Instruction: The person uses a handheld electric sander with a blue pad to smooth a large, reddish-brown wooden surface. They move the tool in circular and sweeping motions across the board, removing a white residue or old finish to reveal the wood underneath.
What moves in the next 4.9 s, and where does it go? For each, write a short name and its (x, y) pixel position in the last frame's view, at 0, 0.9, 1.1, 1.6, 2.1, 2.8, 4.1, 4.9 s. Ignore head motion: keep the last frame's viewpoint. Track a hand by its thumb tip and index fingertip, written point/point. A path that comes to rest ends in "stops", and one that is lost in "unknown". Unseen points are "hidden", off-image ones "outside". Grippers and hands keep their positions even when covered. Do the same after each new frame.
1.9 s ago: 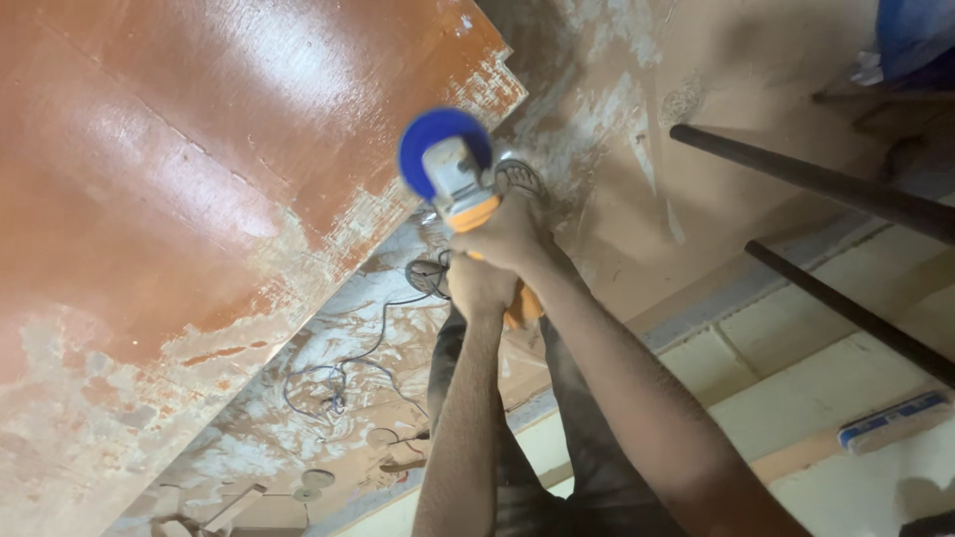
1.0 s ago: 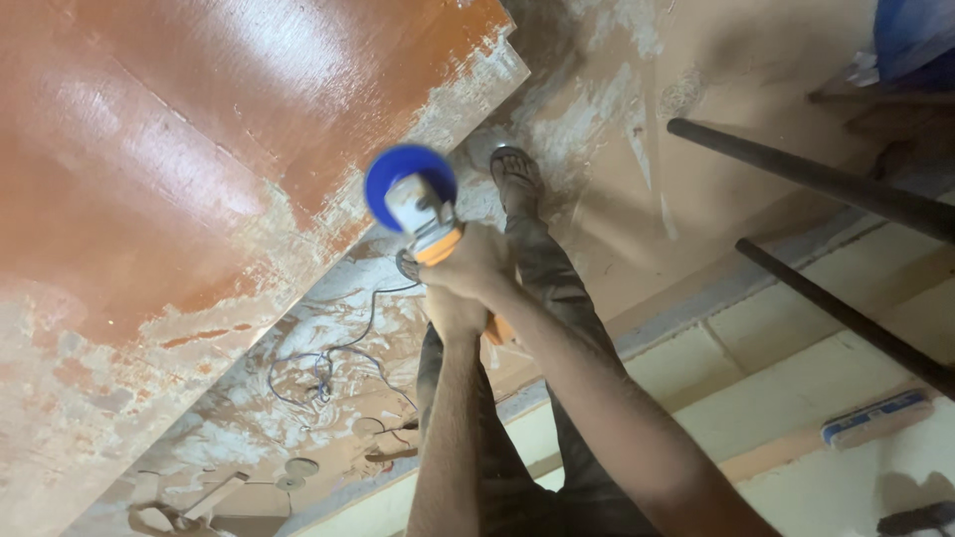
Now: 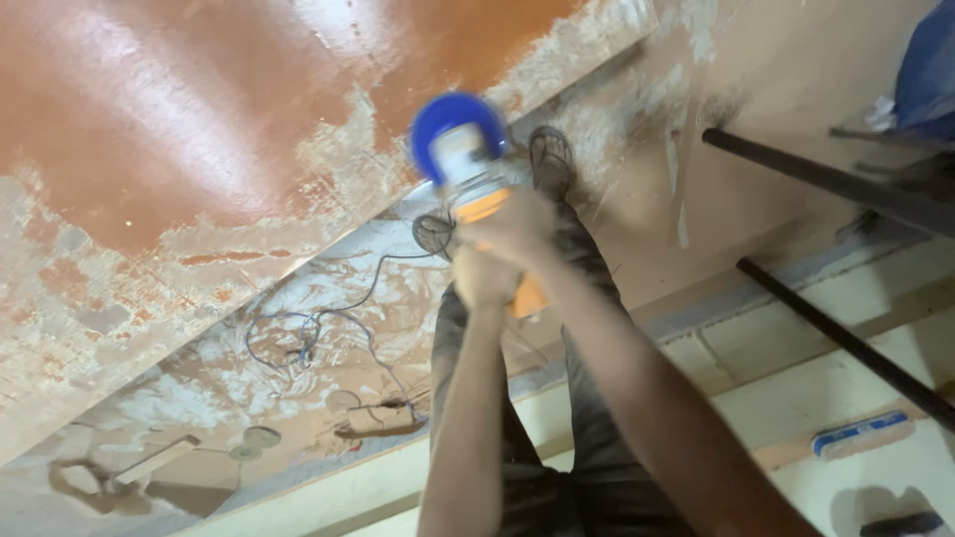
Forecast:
orange electric sander with blue pad: (480, 201) (515, 194) (484, 231) (555, 169) (523, 190) (507, 152) (485, 163) (568, 122)
left hand: (531, 242)/(497, 237) (539, 244)/(512, 250) (527, 261)/(503, 268) (574, 239)/(549, 234) (563, 230)/(537, 231) (541, 202)/(519, 205) (560, 185)/(523, 194) (612, 168)/(565, 167)
right hand: (464, 234)/(485, 218) (486, 227)/(510, 206) (466, 255)/(491, 229) (523, 207)/(548, 188) (502, 223)/(527, 202) (511, 203)/(532, 180) (486, 196)/(515, 154) (543, 147)/(566, 129)

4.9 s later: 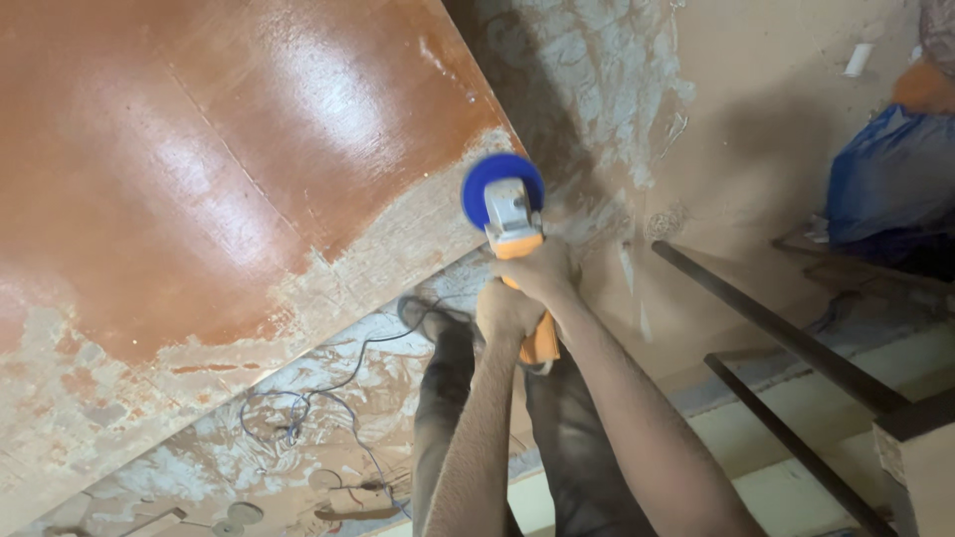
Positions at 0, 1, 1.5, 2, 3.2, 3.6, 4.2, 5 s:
orange electric sander with blue pad: (516, 243) (550, 180) (538, 122) (641, 280) (581, 229) (599, 307) (681, 197) (608, 271)
left hand: (551, 284)/(516, 277) (570, 227)/(536, 225) (555, 189)/(520, 189) (646, 323)/(613, 291) (606, 278)/(566, 269) (617, 343)/(586, 326) (709, 261)/(670, 251) (671, 306)/(609, 311)
right hand: (493, 265)/(516, 247) (522, 194)/(548, 165) (504, 141)/(521, 126) (610, 286)/(615, 270) (554, 249)/(568, 236) (571, 317)/(590, 298) (648, 226)/(676, 183) (590, 307)/(600, 275)

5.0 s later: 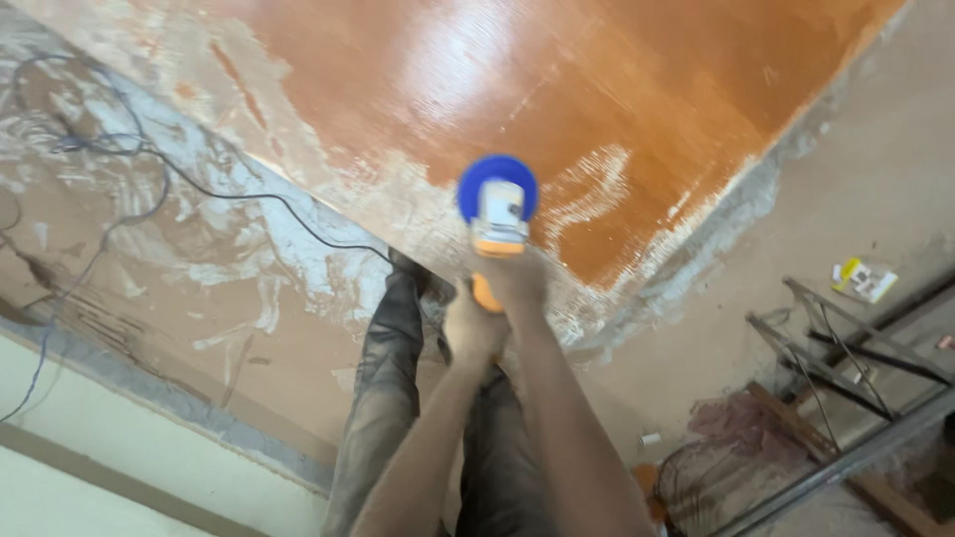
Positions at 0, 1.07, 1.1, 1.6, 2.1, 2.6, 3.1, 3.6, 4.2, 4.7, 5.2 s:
orange electric sander with blue pad: (498, 245) (182, 71) (166, 58) (368, 225) (210, 125) (294, 162) (328, 211) (111, 6) (437, 172) outside (366, 122)
left hand: (519, 306)/(467, 276) (227, 144)/(217, 141) (216, 136)/(207, 135) (356, 290)/(343, 270) (263, 184)/(251, 190) (322, 217)/(311, 221) (335, 260)/(324, 250) (182, 71)/(187, 84) (409, 236)/(393, 230) (166, 41)/(150, 45) (347, 186)/(331, 181)
right hand: (460, 257)/(484, 247) (152, 110)/(201, 92) (136, 98)/(187, 79) (336, 249)/(355, 220) (181, 160)/(213, 131) (259, 190)/(289, 171) (291, 235)/(318, 216) (91, 53)/(151, 43) (412, 199)/(430, 190) (88, 18)/(129, 3) (346, 149)/(361, 141)

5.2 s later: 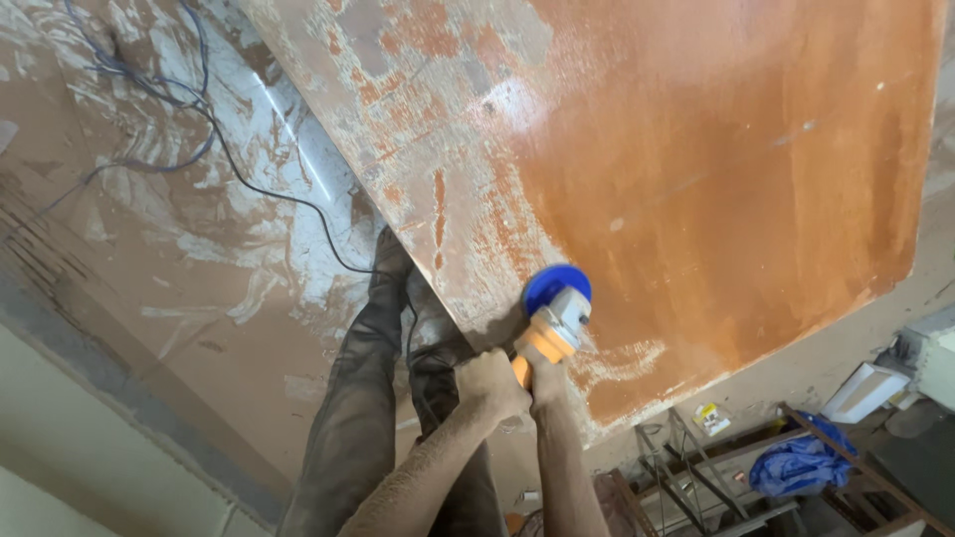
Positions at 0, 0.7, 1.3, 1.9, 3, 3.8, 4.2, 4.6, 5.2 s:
orange electric sander with blue pad: (549, 339) (495, 201) (454, 87) (594, 301) (548, 212) (618, 357) (557, 219) (612, 354) (576, 276)
left hand: (522, 388)/(501, 366) (478, 271)/(455, 253) (464, 173)/(429, 140) (561, 359)/(540, 335) (527, 279)/(496, 254) (591, 397)/(571, 371) (542, 261)/(525, 240) (586, 399)/(567, 378) (557, 322)/(537, 297)
right hand: (518, 343)/(523, 332) (460, 215)/(469, 197) (420, 110)/(444, 105) (560, 305)/(562, 301) (518, 219)/(526, 203) (590, 351)/(588, 348) (541, 235)/(544, 222) (591, 351)/(592, 344) (570, 282)/(565, 279)

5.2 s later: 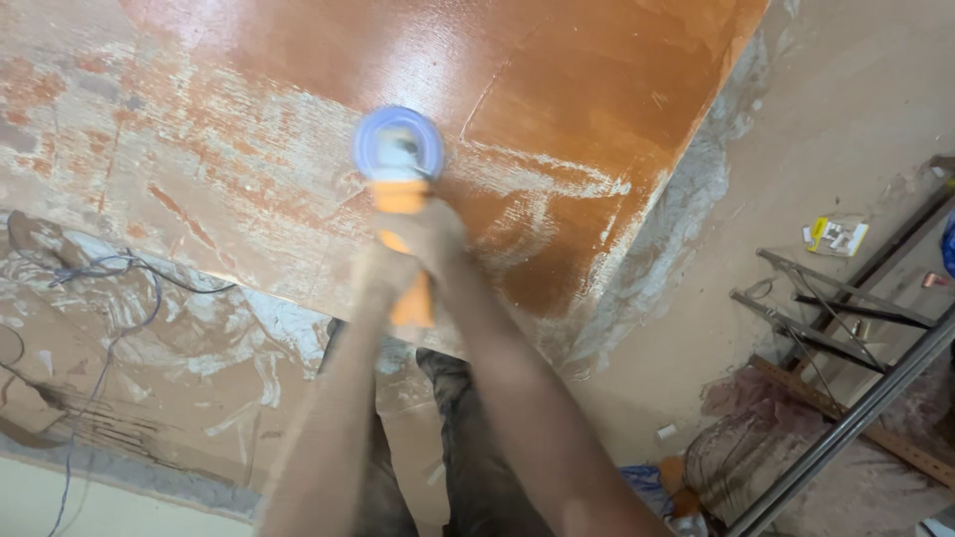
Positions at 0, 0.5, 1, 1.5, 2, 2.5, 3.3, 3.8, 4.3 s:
orange electric sander with blue pad: (398, 189) (575, 250) (371, 225) (592, 297) (368, 188) (597, 274) (592, 308) (364, 324) (565, 352)
left hand: (420, 245)/(397, 235) (576, 320)/(545, 294) (424, 285)/(390, 270) (586, 355)/(560, 341) (425, 245)/(397, 251) (598, 343)/(568, 327) (587, 372)/(562, 357) (416, 349)/(404, 355) (585, 396)/(561, 391)
right hand: (374, 205)/(397, 199) (543, 263)/(551, 256) (367, 266)/(389, 243) (560, 307)/(564, 296) (367, 244)/(396, 214) (570, 295)/(571, 285) (557, 324)/(564, 313) (361, 375)/(381, 335) (543, 377)/(548, 357)

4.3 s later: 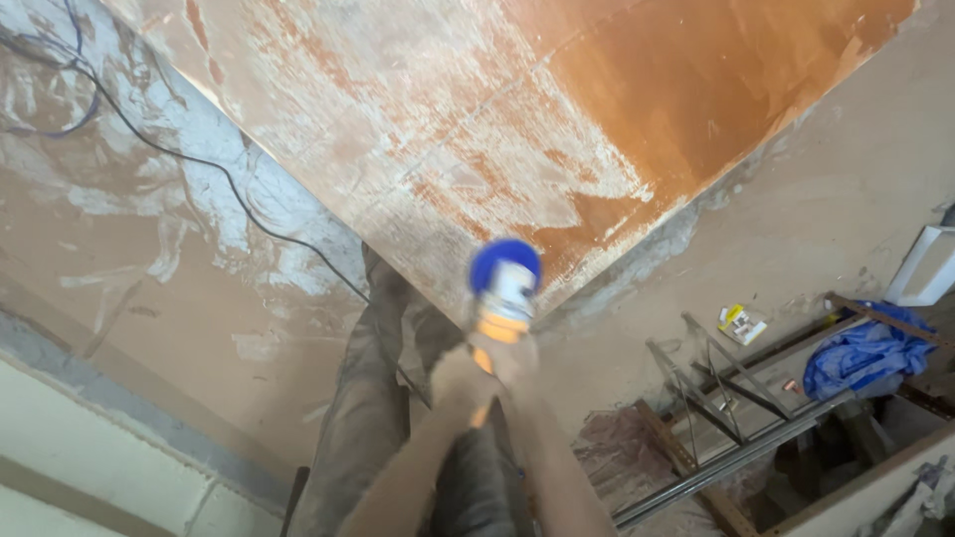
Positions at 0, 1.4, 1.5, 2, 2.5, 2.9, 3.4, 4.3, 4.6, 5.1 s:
orange electric sander with blue pad: (503, 322) (528, 302) (499, 331) (661, 170) (525, 318) (739, 169) (572, 302) (567, 294) (652, 214) (547, 335)
left hand: (503, 370)/(479, 359) (541, 348)/(513, 336) (519, 373)/(492, 367) (649, 246)/(616, 235) (538, 361)/(511, 354) (720, 241)/(684, 218) (568, 355)/(534, 333) (577, 345)/(543, 328) (656, 266)/(624, 254) (570, 378)/(539, 367)
right hand: (474, 335)/(483, 322) (504, 311)/(512, 300) (491, 345)/(499, 334) (625, 195)/(621, 194) (521, 330)/(528, 321) (689, 193)/(682, 192) (543, 315)/(552, 298) (544, 306)/(547, 298) (627, 230)/(627, 227) (525, 360)/(530, 332)

